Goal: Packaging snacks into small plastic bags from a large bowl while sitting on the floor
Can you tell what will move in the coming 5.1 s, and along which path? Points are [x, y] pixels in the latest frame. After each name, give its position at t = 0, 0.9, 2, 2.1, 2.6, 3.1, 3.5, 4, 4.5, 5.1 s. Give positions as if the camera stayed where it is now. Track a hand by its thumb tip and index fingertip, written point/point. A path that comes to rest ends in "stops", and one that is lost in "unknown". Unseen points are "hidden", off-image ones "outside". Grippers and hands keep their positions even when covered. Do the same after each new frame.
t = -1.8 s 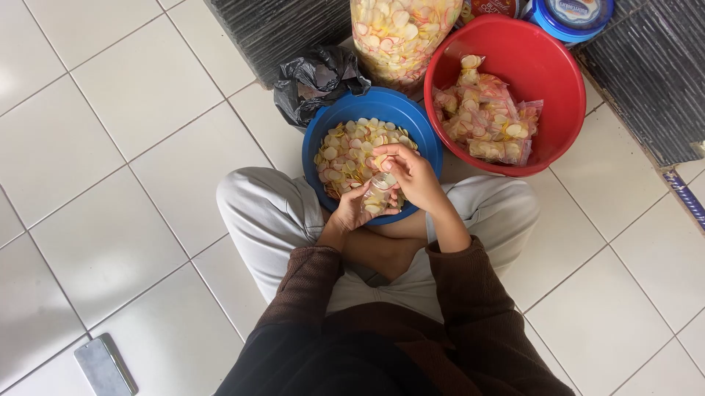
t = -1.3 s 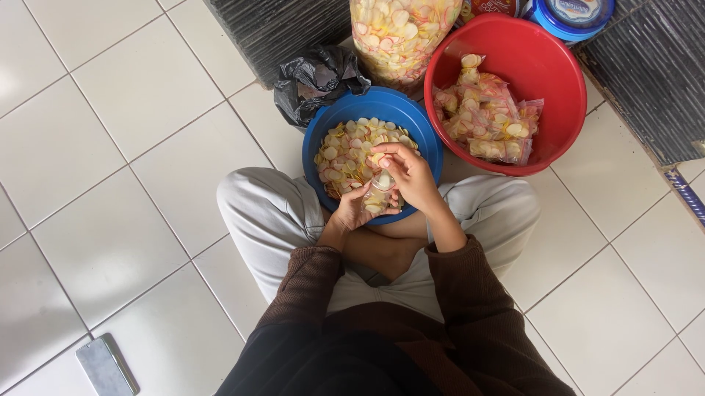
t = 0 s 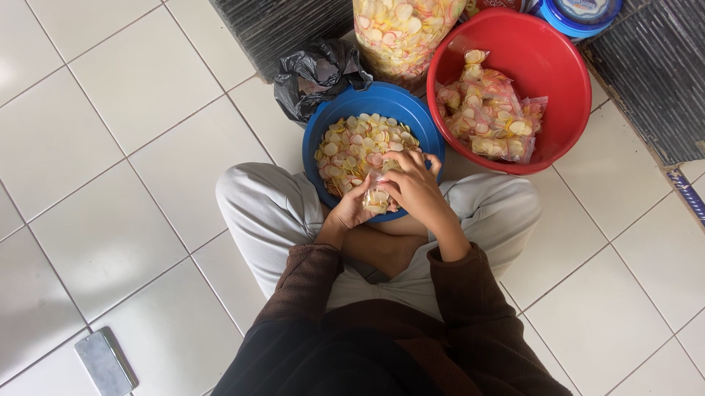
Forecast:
small clear plastic bag: [377, 196] [386, 210] [374, 197] [374, 197] [372, 195] [373, 195] [373, 195] stops
handful of round crackers: hidden hidden [396, 159] [402, 158] [400, 156] [400, 167] [400, 161] [401, 168] [400, 167] [419, 169]
left hand: [371, 171]/[393, 183] [377, 188]/[408, 198] [362, 176]/[393, 182] [359, 175]/[392, 181] [359, 173]/[390, 181] [360, 174]/[390, 182] [359, 174]/[390, 182] [367, 181]/[391, 181] [366, 179]/[391, 180] [367, 185]/[395, 185]
right hand: [380, 184]/[386, 182] [352, 139]/[332, 123] [394, 148]/[387, 134] [406, 139]/[392, 136] [409, 152]/[398, 141] [399, 161]/[403, 164] [403, 155]/[402, 154] [387, 176]/[387, 165] [389, 173]/[383, 165] [427, 143]/[420, 148]

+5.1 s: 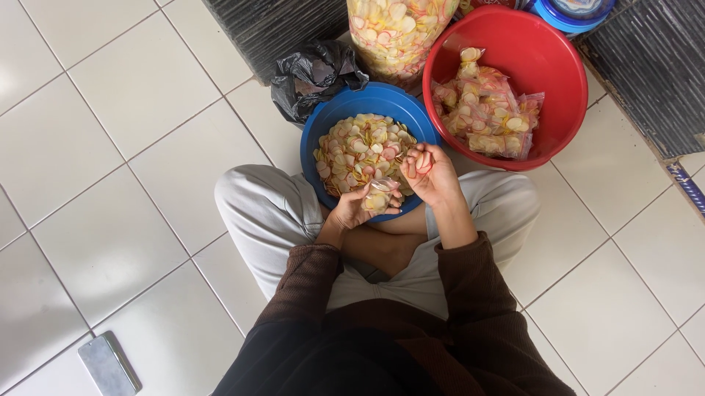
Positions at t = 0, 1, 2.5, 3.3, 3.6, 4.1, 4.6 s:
small clear plastic bag: [378, 197] [379, 194] [376, 191] [372, 184] stops
handful of round crackers: [420, 166] [387, 174] hidden hidden hidden hidden hidden
left hand: [368, 183]/[396, 183] [372, 182]/[394, 177] [364, 169]/[385, 172] [362, 169]/[366, 165] [361, 168]/[363, 173] [375, 175]/[373, 177] [373, 176]/[372, 180]
right hand: [427, 140]/[420, 145] [384, 150]/[377, 154] [374, 174]/[381, 171] [379, 169]/[381, 170] [377, 169]/[380, 171] [377, 171]/[382, 178] [380, 169]/[383, 179]

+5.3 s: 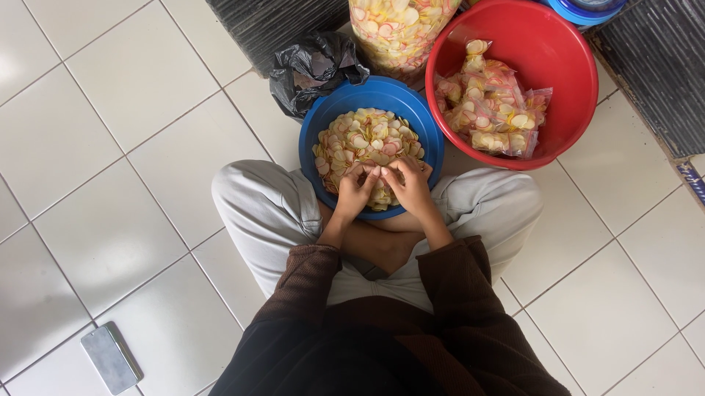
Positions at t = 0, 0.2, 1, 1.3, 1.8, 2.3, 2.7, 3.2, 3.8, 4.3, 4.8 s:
small clear plastic bag: [377, 183] [379, 181] [381, 181] [381, 180] [380, 173] [384, 163] [421, 149] [523, 135] [501, 132] stops
left hand: [379, 171]/[380, 176] [379, 171]/[380, 160] [387, 177]/[387, 166] [385, 177]/[386, 169] [376, 169]/[373, 157] [383, 174]/[375, 155] [418, 162]/[404, 139] [497, 141]/[499, 128] [456, 144]/[466, 136] [338, 107]/[325, 97] [351, 104]/[343, 101]
right hand: [381, 169]/[389, 175] [388, 165]/[390, 173] [392, 164]/[391, 168] [391, 164]/[389, 170] [391, 165]/[390, 169] [408, 155]/[403, 156] [426, 152]/[435, 140] [530, 142]/[557, 143] [489, 135]/[516, 122] [369, 97]/[352, 82] [331, 57]/[320, 44]

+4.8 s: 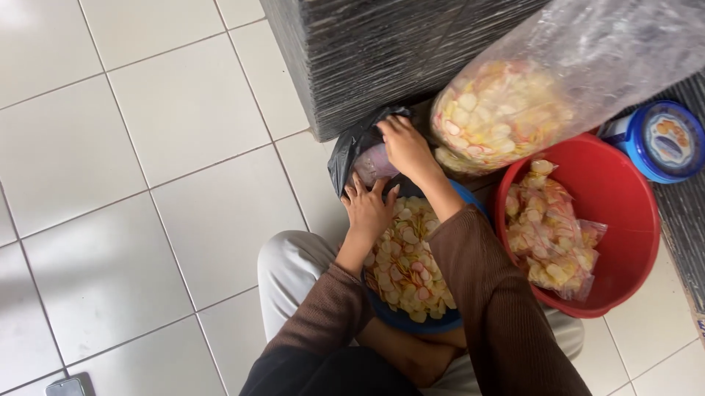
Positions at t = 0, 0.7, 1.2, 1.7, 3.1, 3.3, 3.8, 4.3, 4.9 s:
small clear plastic bag: hidden hidden hidden hidden [428, 286] [430, 288] [419, 303] [416, 311] [416, 313]
bunch of empty clear bags: [374, 163] [373, 170] [377, 167] [411, 184] [513, 348] stops
black plastic bag: [366, 152] [372, 152] [375, 155] [368, 172] [385, 166] stops
left hand: [397, 189]/[386, 181] [393, 189]/[387, 184] [395, 190]/[388, 183] [392, 207]/[391, 194] [425, 305]/[419, 301] [422, 305]/[421, 306] [428, 327]/[431, 296] [429, 314]/[426, 290] [429, 307]/[431, 288]
right hand: [387, 139]/[380, 126] [379, 168]/[384, 162] [390, 165]/[388, 152] [402, 176]/[407, 165] [425, 301]/[429, 309] [420, 304]/[424, 305] [421, 301]/[428, 297] [421, 314]/[425, 312] [422, 311]/[424, 297]

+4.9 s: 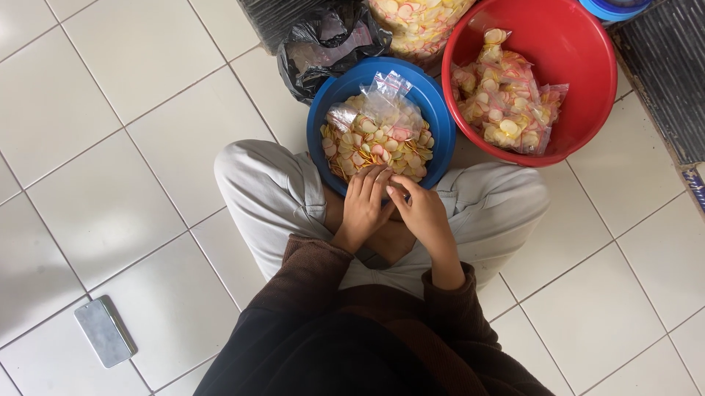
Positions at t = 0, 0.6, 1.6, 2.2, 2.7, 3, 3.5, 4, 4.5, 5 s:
small clear plastic bag: [384, 196] [352, 167] [366, 150] [378, 153] [379, 154] [379, 155] [379, 153] [371, 152] stops
handful of round crackers: hidden hidden [419, 157] [412, 155] [394, 145] [391, 151] hidden hidden hidden hidden
left hand: [399, 191]/[393, 166] [367, 170]/[344, 149] [381, 158]/[361, 135] [391, 164]/[372, 136] [392, 166]/[374, 137] [390, 166]/[374, 138] [390, 160]/[376, 136] [382, 157]/[367, 136] stops
right hand: [388, 190]/[392, 181] [369, 178]/[381, 127] [421, 138]/[410, 128] [413, 144]/[408, 125] [396, 142]/[396, 121] [397, 142]/[392, 122] [405, 140]/[400, 124] [386, 162]/[390, 146] [433, 135]/[409, 135] [401, 147]/[401, 147]

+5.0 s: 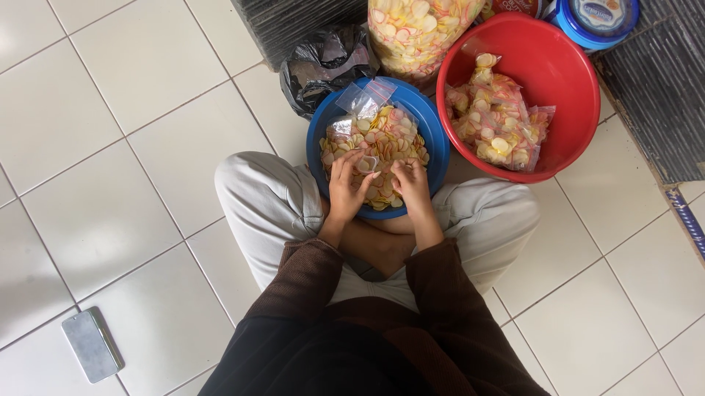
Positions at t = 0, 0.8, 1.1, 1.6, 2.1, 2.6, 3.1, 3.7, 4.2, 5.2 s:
handful of round crackers: [403, 173] [397, 177] [393, 170] [384, 170] [403, 179] [405, 186] [397, 168] hidden hidden hidden
right hand: [395, 161]/[395, 161] [397, 169]/[397, 156] [398, 172]/[402, 158] [385, 167]/[388, 161] [386, 165]/[385, 161] [404, 182]/[405, 162] [402, 167]/[403, 152] [390, 160]/[386, 150] [375, 170]/[379, 130] [405, 142]/[394, 141]

